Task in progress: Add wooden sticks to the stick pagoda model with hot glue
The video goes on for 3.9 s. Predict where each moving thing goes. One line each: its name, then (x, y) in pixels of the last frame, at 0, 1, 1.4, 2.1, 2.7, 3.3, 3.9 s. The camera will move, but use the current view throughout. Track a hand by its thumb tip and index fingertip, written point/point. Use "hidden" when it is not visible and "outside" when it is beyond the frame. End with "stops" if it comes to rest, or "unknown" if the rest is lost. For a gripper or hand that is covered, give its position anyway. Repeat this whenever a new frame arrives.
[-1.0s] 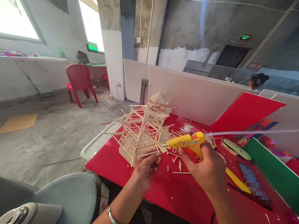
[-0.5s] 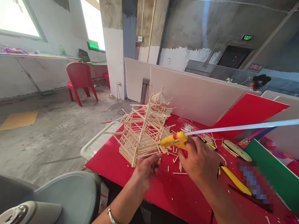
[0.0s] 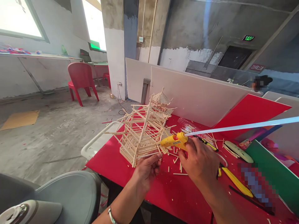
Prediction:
yellow hot glue gun: (178, 141) (186, 148) (187, 150) (203, 178) (210, 181) stops
right hand: (184, 146)/(184, 142) (194, 152)/(193, 149) (193, 153)/(195, 150) (201, 181)/(207, 181) (163, 145)/(165, 149) (164, 143)/(164, 145) (164, 145)/(164, 150)

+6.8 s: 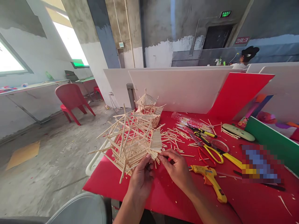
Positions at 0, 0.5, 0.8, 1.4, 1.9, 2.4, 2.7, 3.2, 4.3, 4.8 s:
right hand: (162, 155)/(158, 156) (160, 155)/(157, 153) (160, 157)/(158, 156) (158, 158)/(156, 158) (157, 158)/(155, 158) (158, 157)/(155, 157) (158, 157)/(155, 158) (161, 160)/(159, 160) (163, 166)/(160, 167) (161, 166)/(159, 166)

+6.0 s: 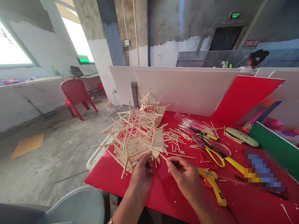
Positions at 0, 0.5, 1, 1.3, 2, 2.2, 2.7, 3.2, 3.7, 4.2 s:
right hand: (169, 162)/(167, 162) (168, 162)/(167, 162) (169, 162)/(167, 163) (169, 163)/(167, 163) (164, 162)/(162, 163) (163, 161)/(161, 162) (162, 157)/(160, 157) (162, 155)/(162, 155) (171, 163)/(169, 160) (166, 160)/(163, 158)

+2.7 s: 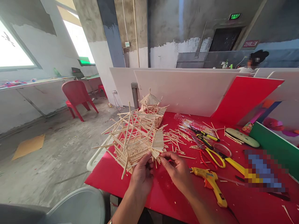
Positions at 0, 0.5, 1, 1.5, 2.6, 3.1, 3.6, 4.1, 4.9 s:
short wooden stick: (160, 154) (161, 154) (164, 157) (161, 157) (161, 157) (161, 157) (161, 158) (161, 160) (162, 166)
left hand: (150, 153)/(149, 156) (150, 153)/(149, 157) (150, 153)/(149, 157) (150, 153)/(149, 157) (150, 153)/(149, 157) (151, 152)/(149, 157) (150, 153)/(149, 157) (149, 157)/(148, 156) (151, 170)/(152, 170)
right hand: (162, 158)/(160, 157) (162, 156)/(162, 156) (171, 163)/(169, 161) (165, 161)/(163, 159) (166, 160)/(163, 159) (165, 160)/(163, 160) (166, 162)/(165, 161) (166, 165)/(164, 164) (168, 171)/(166, 171)

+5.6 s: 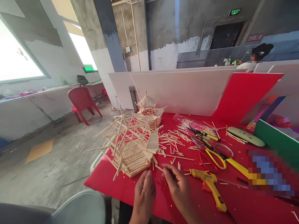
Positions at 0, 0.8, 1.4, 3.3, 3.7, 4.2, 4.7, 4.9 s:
short wooden stick: (159, 169) (160, 173) (156, 172) (161, 174) stops
left hand: (154, 172)/(150, 182) (152, 166)/(151, 179) (159, 173)/(157, 176) (158, 174)/(156, 180) (150, 168)/(150, 178) (142, 168)/(142, 169) (138, 163)/(141, 167) (143, 166)/(143, 164)
right hand: (165, 171)/(161, 167) (164, 174)/(159, 171) (160, 175)/(155, 173) outside/(148, 221) (183, 178)/(181, 175) (163, 178)/(161, 176) (156, 174)/(153, 170) (154, 175)/(150, 168)

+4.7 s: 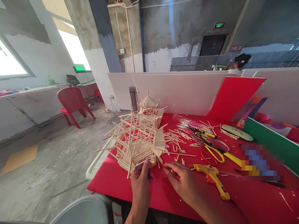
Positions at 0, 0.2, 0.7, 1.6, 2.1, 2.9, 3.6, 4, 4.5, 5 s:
small bunch of short wooden sticks: (157, 152) (157, 152) (157, 152) (157, 152) (159, 152) (158, 151) (158, 163) (169, 174) (181, 175) (180, 178)
left hand: (149, 160)/(151, 164) (154, 162)/(152, 161) (157, 167)/(158, 169) (157, 169)/(159, 173) (160, 155)/(163, 157) (162, 155)/(161, 158) (166, 166)/(165, 175) (177, 176)/(177, 189) (190, 186)/(187, 193) (169, 156)/(169, 156)
right hand: (167, 170)/(163, 166) (164, 171)/(159, 165) (161, 176)/(155, 171) (161, 178)/(155, 173) (174, 158)/(172, 152) (168, 150)/(164, 147) (173, 160)/(169, 158) (177, 175)/(174, 175) (181, 178)/(181, 183) unknown

